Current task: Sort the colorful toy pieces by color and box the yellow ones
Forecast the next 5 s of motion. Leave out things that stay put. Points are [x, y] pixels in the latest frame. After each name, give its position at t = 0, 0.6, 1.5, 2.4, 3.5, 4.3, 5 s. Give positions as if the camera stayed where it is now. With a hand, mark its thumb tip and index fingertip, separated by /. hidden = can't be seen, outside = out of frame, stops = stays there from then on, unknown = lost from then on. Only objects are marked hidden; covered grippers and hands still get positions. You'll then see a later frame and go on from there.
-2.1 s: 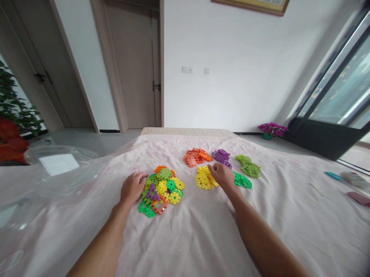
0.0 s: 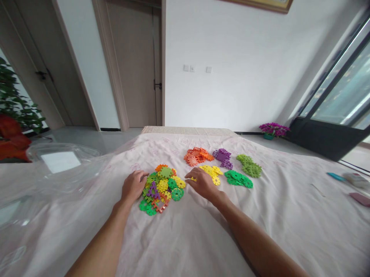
green snowflake disc: [177, 194] [180, 188] [238, 175] hidden hidden hidden hidden
yellow snowflake disc: hidden [176, 194] [176, 194] [177, 194] [203, 170] hidden hidden
right hand: [187, 181]/[186, 181] [178, 193]/[179, 187] [238, 169]/[236, 169] [178, 202]/[177, 190] [207, 171]/[206, 172] [180, 187]/[182, 182] [206, 169]/[203, 168]

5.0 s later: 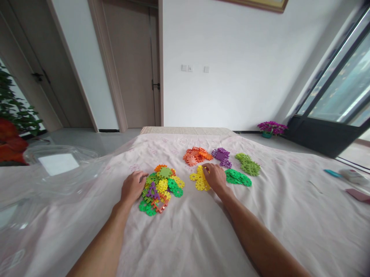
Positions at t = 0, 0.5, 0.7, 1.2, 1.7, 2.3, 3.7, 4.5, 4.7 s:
green snowflake disc: [172, 184] [172, 184] [172, 184] [173, 186] [219, 163] [235, 174] hidden hidden hidden
lime green toothed square piece: [165, 172] [165, 172] [165, 172] [165, 172] [165, 172] [165, 172] [167, 173] [249, 164] [254, 168]
right hand: [205, 168]/[203, 168] [188, 176]/[186, 176] [172, 190]/[172, 181] [175, 184]/[174, 186] [221, 161]/[218, 159] [237, 165]/[236, 166] [169, 175]/[172, 171] [250, 162]/[251, 161] [254, 170]/[258, 168]

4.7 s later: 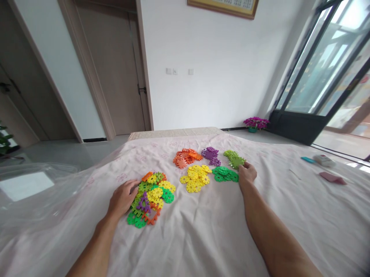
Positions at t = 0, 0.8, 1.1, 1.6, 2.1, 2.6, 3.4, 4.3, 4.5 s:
lime green toothed square piece: [240, 163] [244, 163] [249, 163] [248, 167] stops
green snowflake disc: [169, 198] [169, 198] [169, 198] [169, 198] [169, 198] [167, 196] [194, 167] hidden hidden
right hand: [241, 166]/[244, 162] [237, 165]/[238, 162] [238, 165]/[241, 161] [214, 160]/[210, 157] [166, 202]/[164, 187] [166, 201]/[165, 196] [198, 166]/[194, 163] [223, 159]/[220, 156] [201, 164]/[197, 162]

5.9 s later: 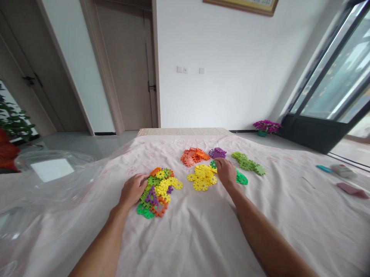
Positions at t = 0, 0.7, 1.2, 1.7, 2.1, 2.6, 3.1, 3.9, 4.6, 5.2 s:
yellow snowflake disc: [178, 185] [178, 185] [178, 185] [179, 186] [199, 173] hidden hidden hidden hidden hidden
yellow snowflake disc: [173, 181] [173, 181] [173, 181] [173, 181] [173, 181] [173, 181] [173, 182] [182, 177] [200, 170] hidden
right hand: [217, 161]/[215, 160] [216, 161]/[213, 161] [177, 189]/[178, 182] [182, 187]/[181, 183] [196, 172]/[194, 171] [196, 172]/[194, 171] [175, 190]/[171, 183] [185, 177]/[186, 180] [202, 172]/[200, 168] [166, 204]/[157, 196]

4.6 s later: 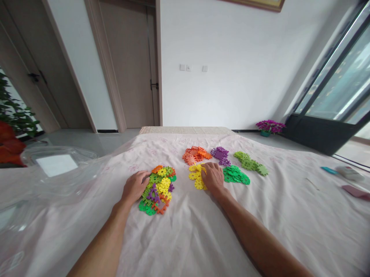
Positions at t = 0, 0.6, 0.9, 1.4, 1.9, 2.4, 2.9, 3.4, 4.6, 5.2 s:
purple toothed triangle piece: [153, 194] [153, 194] [155, 191] [156, 192] [161, 192] [178, 174] [225, 158] hidden hidden hidden
yellow snowflake disc: [166, 182] [166, 182] [166, 182] [166, 182] [166, 182] [166, 182] [166, 182] [166, 182] [170, 185] [191, 170]
orange toothed square frame: [161, 205] [161, 205] [162, 204] [164, 203] [165, 202] stops
right hand: [204, 170]/[201, 167] [168, 202]/[159, 193] [162, 210]/[156, 200] [163, 210]/[157, 203] [170, 199]/[162, 200] [186, 176]/[179, 174] [229, 160]/[225, 155] [226, 161]/[222, 156] [173, 191]/[167, 185] [192, 171]/[187, 168]

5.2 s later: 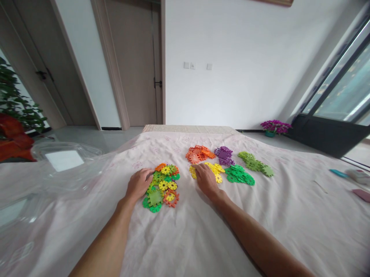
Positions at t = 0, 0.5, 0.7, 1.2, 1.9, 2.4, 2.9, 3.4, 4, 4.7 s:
yellow snowflake disc: [195, 168] [204, 168] hidden hidden hidden hidden hidden hidden hidden hidden
yellow snowflake disc: [172, 186] [172, 186] [172, 186] [174, 188] [203, 166] hidden hidden hidden hidden hidden
orange toothed square frame: [171, 198] [171, 198] [171, 198] [171, 198] [171, 198] [171, 198] [171, 199] [176, 186] [202, 156] hidden
right hand: [196, 170]/[191, 167] [208, 169]/[204, 165] [196, 175]/[189, 170] [176, 192]/[171, 190] [202, 171]/[200, 167] [195, 174]/[192, 173] [175, 207]/[172, 201] [179, 190]/[177, 190] [203, 158]/[202, 159] [181, 175]/[175, 174]

